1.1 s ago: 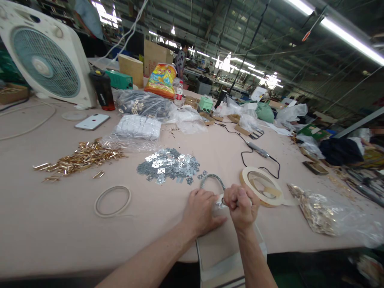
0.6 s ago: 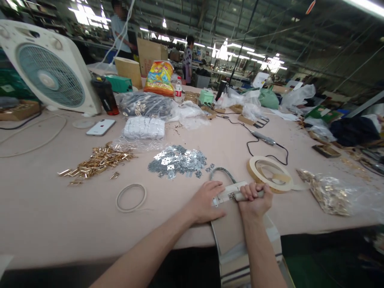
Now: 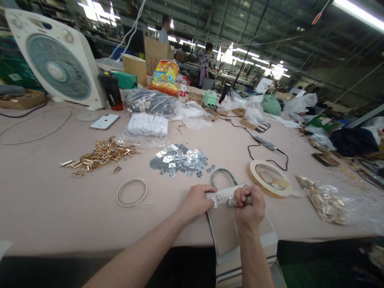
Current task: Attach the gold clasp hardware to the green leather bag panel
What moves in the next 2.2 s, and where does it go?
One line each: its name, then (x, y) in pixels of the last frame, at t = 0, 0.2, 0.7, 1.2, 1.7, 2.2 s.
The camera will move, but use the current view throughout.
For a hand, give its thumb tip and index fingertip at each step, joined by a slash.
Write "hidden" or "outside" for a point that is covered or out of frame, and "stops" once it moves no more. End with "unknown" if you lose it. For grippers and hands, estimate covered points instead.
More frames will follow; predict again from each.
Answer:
metal hand tool: (239, 202) (230, 207) (223, 204) (222, 195) (220, 197) (220, 198)
left hand: (210, 203)/(217, 192) (211, 202)/(217, 192) (211, 201)/(218, 192) (210, 207)/(218, 194) (207, 206)/(214, 203) (211, 198)/(217, 192)
right hand: (254, 187)/(247, 196) (242, 195)/(235, 206) (232, 191)/(226, 202) (232, 176)/(227, 188) (217, 183)/(217, 198) (230, 185)/(227, 198)

